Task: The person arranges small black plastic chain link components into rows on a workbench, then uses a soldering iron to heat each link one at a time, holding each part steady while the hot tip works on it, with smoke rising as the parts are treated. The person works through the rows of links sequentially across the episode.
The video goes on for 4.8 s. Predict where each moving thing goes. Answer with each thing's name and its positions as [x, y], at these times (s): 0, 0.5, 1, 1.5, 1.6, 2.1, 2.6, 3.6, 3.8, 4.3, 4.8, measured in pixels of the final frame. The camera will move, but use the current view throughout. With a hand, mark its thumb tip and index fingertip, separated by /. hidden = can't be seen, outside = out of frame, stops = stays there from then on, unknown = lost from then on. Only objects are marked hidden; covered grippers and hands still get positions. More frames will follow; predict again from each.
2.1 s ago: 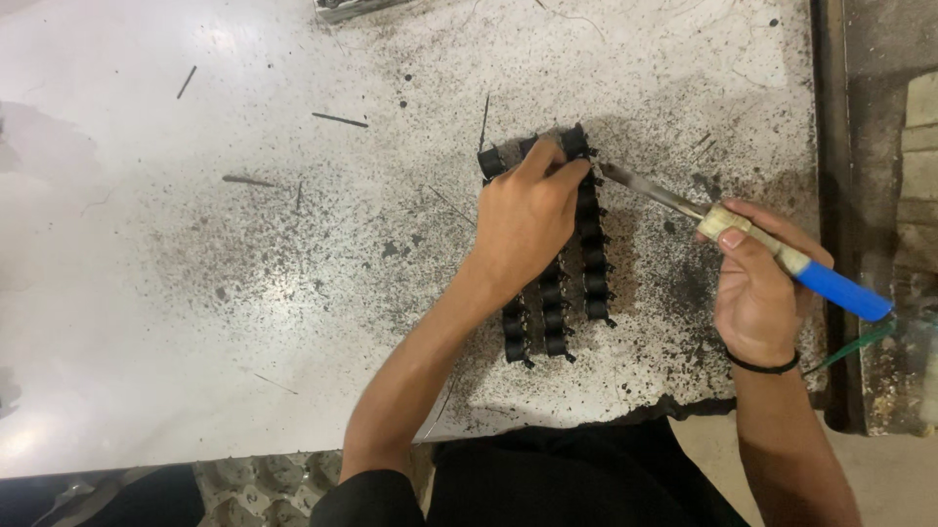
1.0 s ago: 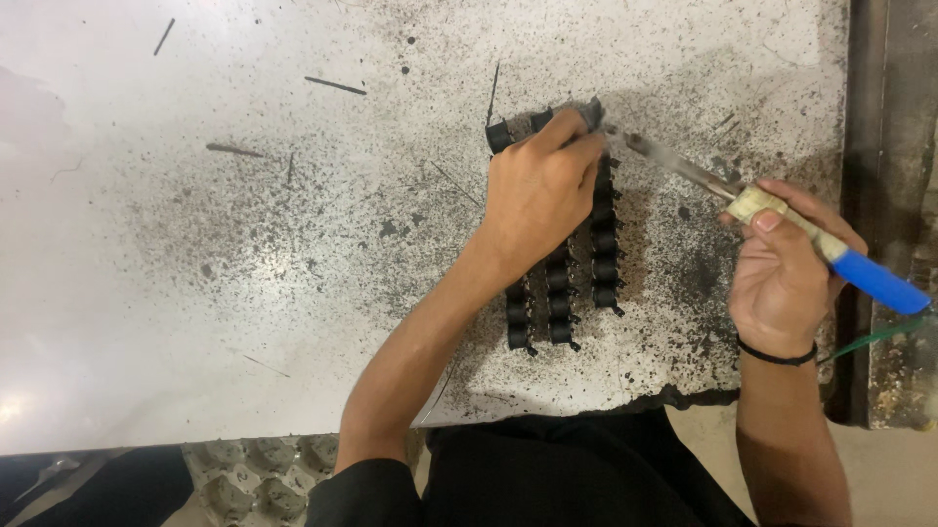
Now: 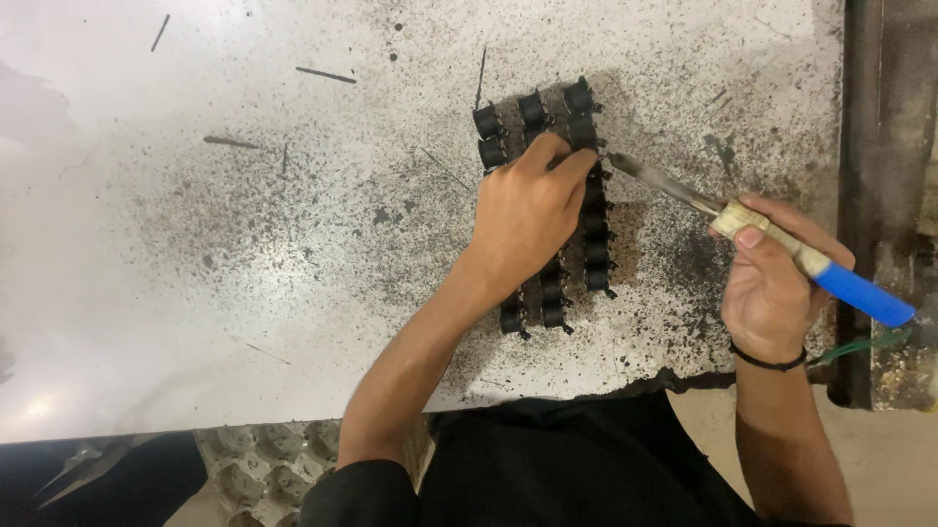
soldering iron with blue taped handle: [752, 233] [755, 233] [760, 229] [754, 228] [771, 225] [742, 256] [748, 223] [754, 234] [753, 242] [764, 247] [745, 282]
short thin solder wire: [601, 157] hidden hidden hidden hidden [602, 180] hidden hidden hidden hidden [607, 205]
left hand: [577, 175]/[590, 156] [580, 176]/[591, 162] [583, 173]/[588, 162] [582, 163]/[588, 150] [582, 162]/[580, 149] [575, 200]/[589, 182] [589, 191]/[594, 175] [583, 194]/[592, 180] [582, 192]/[598, 170] [581, 182]/[590, 173] [581, 225]/[593, 207]
right hand: [755, 233]/[764, 218] [759, 235]/[772, 211] [760, 233]/[762, 214] [758, 233]/[783, 207] [777, 229]/[779, 207] [748, 256]/[755, 238] [754, 227]/[752, 208] [753, 238]/[762, 217] [751, 245]/[752, 222] [766, 245]/[771, 222] [745, 283]/[751, 261]

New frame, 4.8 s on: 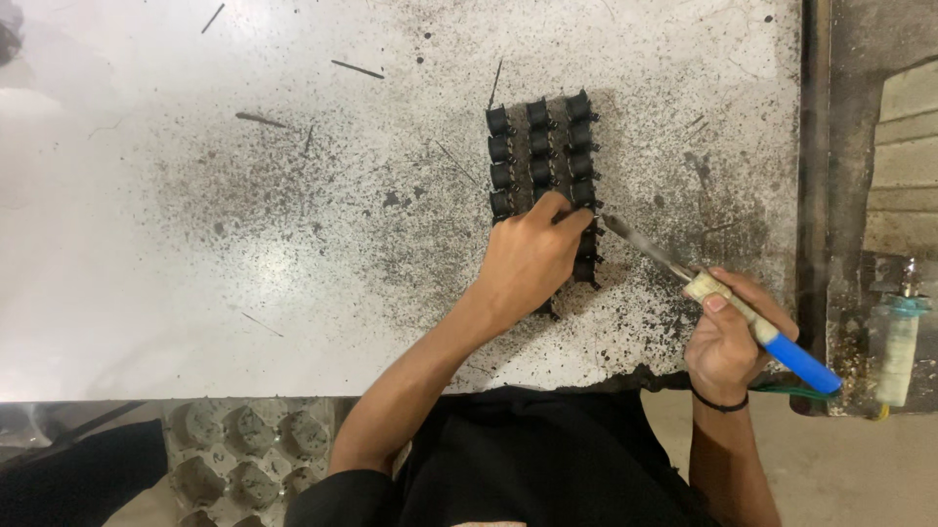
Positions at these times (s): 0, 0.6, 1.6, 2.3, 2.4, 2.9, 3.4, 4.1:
soldering iron with blue taped handle: [717, 297] [714, 298] [717, 303] [729, 336] [731, 337] [731, 337] [731, 347] [715, 321]
short thin solder wire: [598, 215] hidden hidden [602, 247] [603, 249] hidden hidden hidden
left hand: [573, 231]/[585, 216] [584, 236]/[587, 227] [581, 230]/[590, 214] [577, 264]/[591, 248] [578, 266]/[591, 251] [585, 279]/[595, 252] [581, 277]/[591, 256] [578, 262]/[588, 245]
right hand: [717, 299]/[723, 278] [718, 302]/[720, 282] [720, 308]/[729, 283] [734, 342]/[740, 319] [735, 343]/[742, 320] [740, 342]/[733, 322] [742, 353]/[773, 334] [718, 324]/[738, 317]

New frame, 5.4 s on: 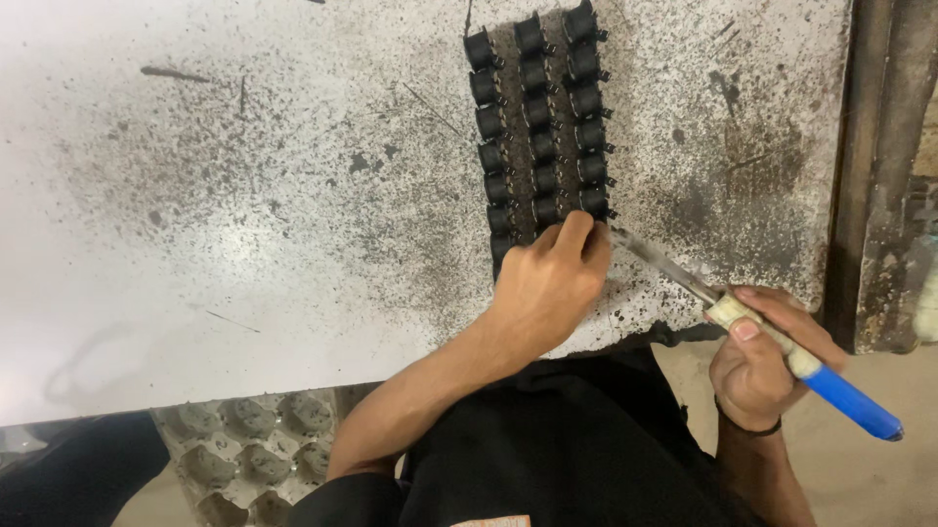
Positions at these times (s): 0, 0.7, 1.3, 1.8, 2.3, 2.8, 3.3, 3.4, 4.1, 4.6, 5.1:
soldering iron with blue taped handle: [742, 322] [742, 336] [741, 335] [776, 325] [747, 336] [806, 348] [780, 369] [782, 369] [789, 350] [793, 328] [770, 307]
left hand: [579, 256]/[588, 232] [579, 260]/[600, 232] [584, 252]/[600, 230] [557, 241]/[578, 220] [586, 285]/[596, 261] [575, 261]/[593, 233] [588, 272]/[597, 249] [594, 272]/[602, 251] [583, 272]/[597, 245] [580, 234]/[595, 207] [600, 236]/[607, 216]
right hand: [750, 326]/[782, 310] [748, 336]/[784, 315] [747, 332]/[766, 311] [775, 325]/[814, 312] [731, 339]/[764, 314] [795, 361]/[826, 341] [769, 371]/[814, 355] [772, 372]/[808, 357] [789, 343]/[816, 326] [800, 323]/[832, 312] [761, 317]/[784, 304]

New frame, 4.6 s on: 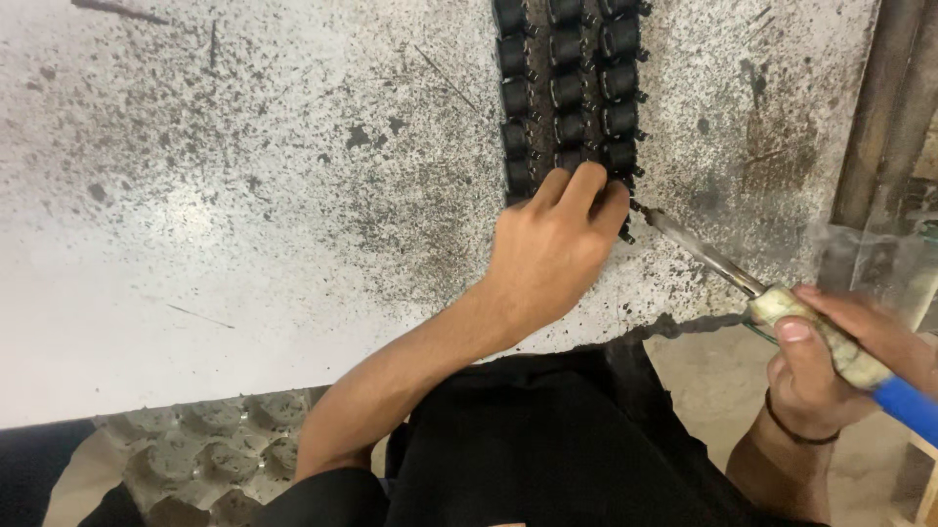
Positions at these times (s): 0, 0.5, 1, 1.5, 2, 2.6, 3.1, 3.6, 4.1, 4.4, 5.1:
soldering iron with blue taped handle: [788, 319] [766, 299] [759, 302] [793, 274] [785, 275] [770, 273] [769, 266] [798, 264] [804, 244] [797, 243] [784, 237]
left hand: [589, 223]/[609, 195] [609, 225]/[619, 205] [603, 227]/[621, 206] [582, 137]/[646, 121] [586, 197]/[609, 174] [600, 200]/[615, 180] [583, 193]/[599, 172] [589, 200]/[611, 169] [588, 165]/[611, 132] [596, 168]/[611, 146] [603, 170]/[628, 145]
right hand: [796, 315]/[825, 305] [756, 308]/[780, 296] [749, 301]/[778, 279] [797, 268]/[841, 254] [782, 272]/[807, 260] [757, 272]/[791, 255] [759, 263]/[785, 240] [788, 259]/[814, 238] [805, 239]/[823, 230] [794, 241]/[812, 222] [769, 241]/[813, 214]

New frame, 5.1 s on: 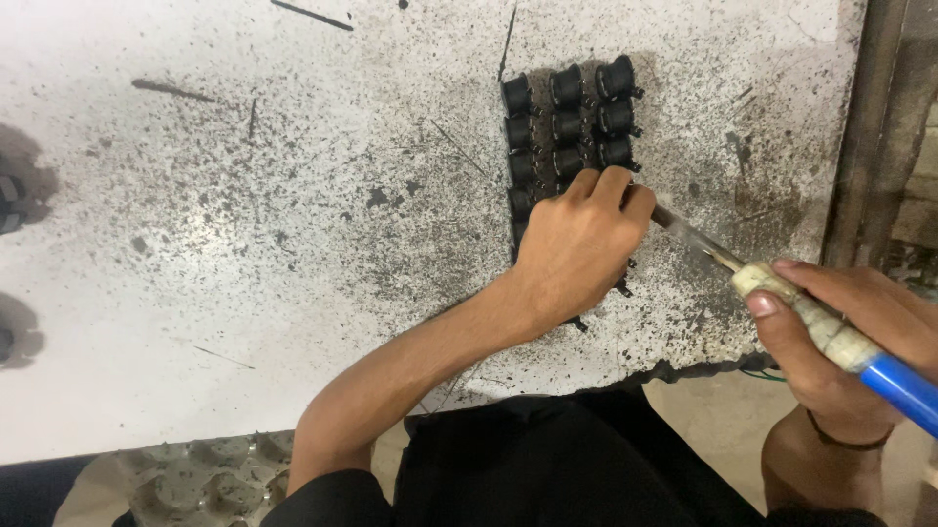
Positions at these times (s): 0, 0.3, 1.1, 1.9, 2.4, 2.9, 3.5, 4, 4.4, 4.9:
soldering iron with blue taped handle: [772, 293] [802, 264] [785, 257] [832, 243] [803, 217] [790, 220] [816, 192] [817, 170] [809, 164] [850, 168]
short thin solder wire: hidden hidden hidden hidden [632, 135] hidden hidden [638, 98] [622, 72] [595, 29]
left hand: [603, 223]/[626, 202] [580, 188]/[626, 184] [603, 195]/[620, 182] [594, 188]/[637, 172] [588, 158]/[602, 146] [598, 159]/[610, 143] [609, 78]/[668, 51] [592, 113]/[608, 100] [604, 119]/[620, 93] [560, 68]/[570, 51]
right hand: [758, 297]/[798, 273] [815, 257]/[826, 242] [771, 258]/[801, 237] [841, 236]/[850, 219] [800, 216]/[818, 197] [778, 217]/[802, 196] [821, 193]/[833, 175] [805, 169]/[826, 154] [804, 176]/[820, 150] [815, 165]/[836, 154]

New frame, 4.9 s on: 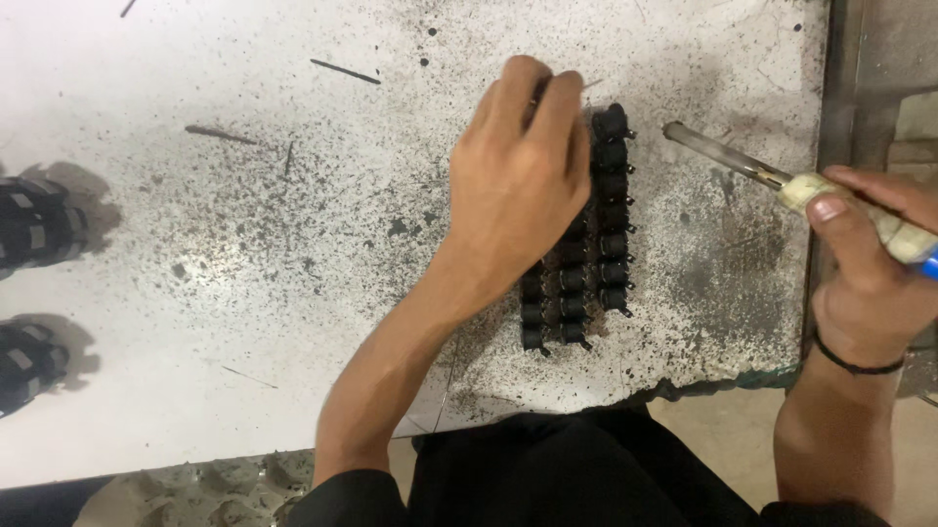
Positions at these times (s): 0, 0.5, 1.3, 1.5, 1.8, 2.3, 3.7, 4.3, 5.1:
soldering iron with blue taped handle: [821, 201] [803, 198] [791, 215] [765, 213] [745, 201] [734, 196] [756, 253] [731, 293] [731, 316]
short thin solder wire: [591, 85] [639, 133] [584, 122] [580, 130] [583, 144] hidden [581, 160] [587, 213] [573, 230]
left hand: [561, 117]/[569, 102] [595, 145]/[610, 131] [553, 141]/[567, 120] [543, 151]/[564, 130] [552, 157]/[566, 145] [568, 163]/[576, 148] [547, 194]/[559, 171] [556, 238]/[575, 210] [547, 249]/[561, 225]
right hand: [790, 198]/[808, 189] [795, 202]/[818, 191] [795, 215]/[813, 204] [768, 210]/[785, 196] [740, 199]/[751, 181] [726, 200]/[742, 178] [734, 260]/[757, 231] [719, 297]/[740, 276] [719, 315]/[738, 298]

